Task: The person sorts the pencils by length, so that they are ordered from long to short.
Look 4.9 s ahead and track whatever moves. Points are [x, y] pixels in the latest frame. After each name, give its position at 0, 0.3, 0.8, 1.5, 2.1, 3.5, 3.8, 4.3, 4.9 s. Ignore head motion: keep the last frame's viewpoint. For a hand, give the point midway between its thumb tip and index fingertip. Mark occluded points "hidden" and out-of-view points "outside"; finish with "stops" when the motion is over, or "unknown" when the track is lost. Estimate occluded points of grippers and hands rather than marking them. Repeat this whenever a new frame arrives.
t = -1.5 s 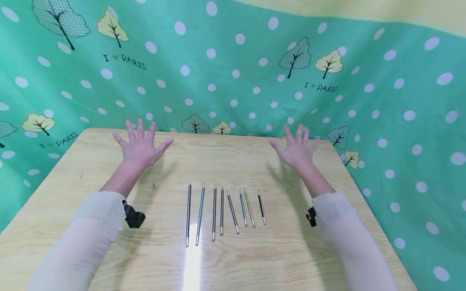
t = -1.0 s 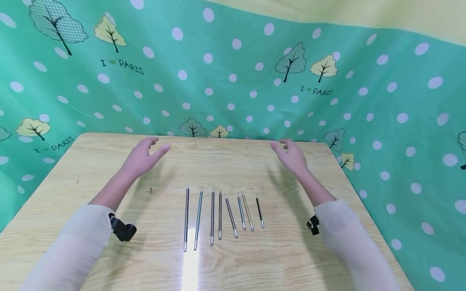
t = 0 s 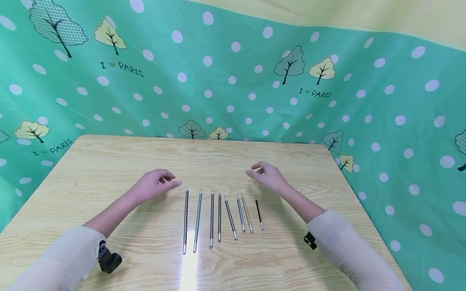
long dark purple pencil: [186, 221] [186, 221] [186, 221] [186, 221] [183, 218] [172, 213] [171, 213] [171, 205] [180, 200]
long teal pencil: [197, 221] [197, 221] [197, 221] [197, 221] [197, 221] [202, 216] [205, 216] [205, 208] [206, 202]
left hand: [172, 181] [178, 189] [180, 195] [181, 197] [178, 196] [178, 192] [178, 190] [177, 181] [179, 172]
right hand: [246, 170] [236, 178] [219, 189] [199, 200] [196, 200] [193, 198] [193, 198] [194, 189] [197, 180]

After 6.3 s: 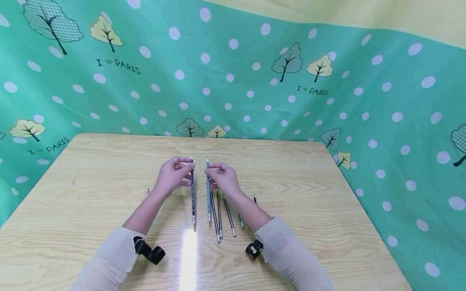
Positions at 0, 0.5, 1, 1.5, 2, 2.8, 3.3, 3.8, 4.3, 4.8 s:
long dark purple pencil: [193, 190] [195, 190] [195, 190] [194, 186] [192, 176] [188, 169] [187, 175] stops
long teal pencil: [208, 189] [210, 189] [209, 189] [209, 189] [209, 189] [213, 189] [214, 188] [217, 188] [218, 187] [220, 183]
left hand: [189, 163] [191, 163] [192, 163] [190, 160] [187, 152] [184, 147] [182, 155] stops
right hand: [203, 169] [204, 169] [202, 169] [203, 168] [203, 168] [207, 168] [209, 168] [211, 169] [213, 167] [214, 163]

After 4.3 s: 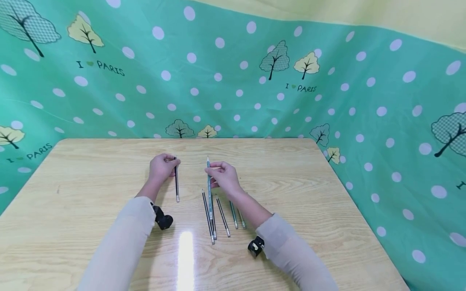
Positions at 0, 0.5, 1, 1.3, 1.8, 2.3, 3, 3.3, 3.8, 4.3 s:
long teal pencil: [210, 188] [211, 184] [208, 178] [208, 176] [206, 175] [203, 172] [198, 175] [195, 174] [191, 175] [189, 175]
right hand: [203, 168] [204, 164] [201, 158] [201, 156] [199, 155] [197, 154] [192, 155] [189, 155] [185, 157] [182, 158]

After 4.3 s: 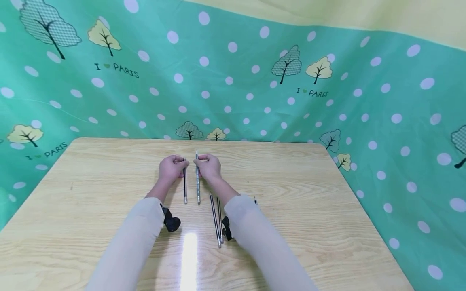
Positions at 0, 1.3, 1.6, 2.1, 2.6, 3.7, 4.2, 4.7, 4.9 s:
right hand: [192, 160] [191, 162] [192, 162] [191, 163] [192, 164] [197, 161] [203, 160] stops

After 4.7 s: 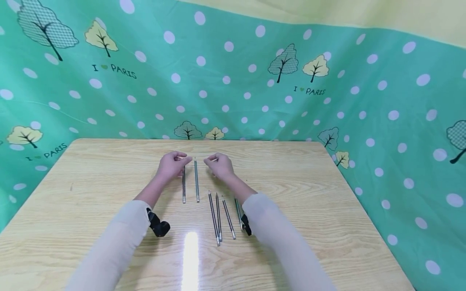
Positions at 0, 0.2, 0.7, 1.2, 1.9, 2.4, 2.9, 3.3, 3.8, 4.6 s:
dark blue striped pencil: [213, 218] [213, 218] [213, 218] [213, 218] [213, 218] [214, 218] [212, 220] [204, 219] [203, 216] [198, 204]
left hand: [184, 156] [187, 157] [195, 170] [202, 186] [208, 205] [208, 209] [208, 208] [205, 207] [204, 203] [198, 191]
right hand: [203, 160] [204, 161] [206, 167] [209, 178] [213, 197] [213, 202] [212, 203] [212, 203] stops

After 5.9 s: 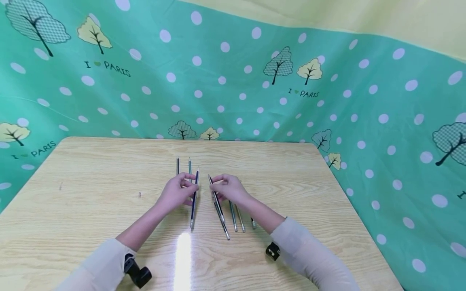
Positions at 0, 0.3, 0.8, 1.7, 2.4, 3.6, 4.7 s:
dark blue striped pencil: [194, 198] [197, 194] [199, 190] [202, 189] [201, 188] [201, 185] [204, 178]
black striped pencil: [216, 198] [215, 193] [212, 190] [212, 189] [209, 190] [214, 187] [218, 184]
left hand: [193, 183] [194, 179] [195, 175] [197, 173] [196, 173] [197, 171] [199, 164]
right hand: [207, 185] [207, 179] [205, 175] [205, 175] [201, 175] [207, 173] [212, 169]

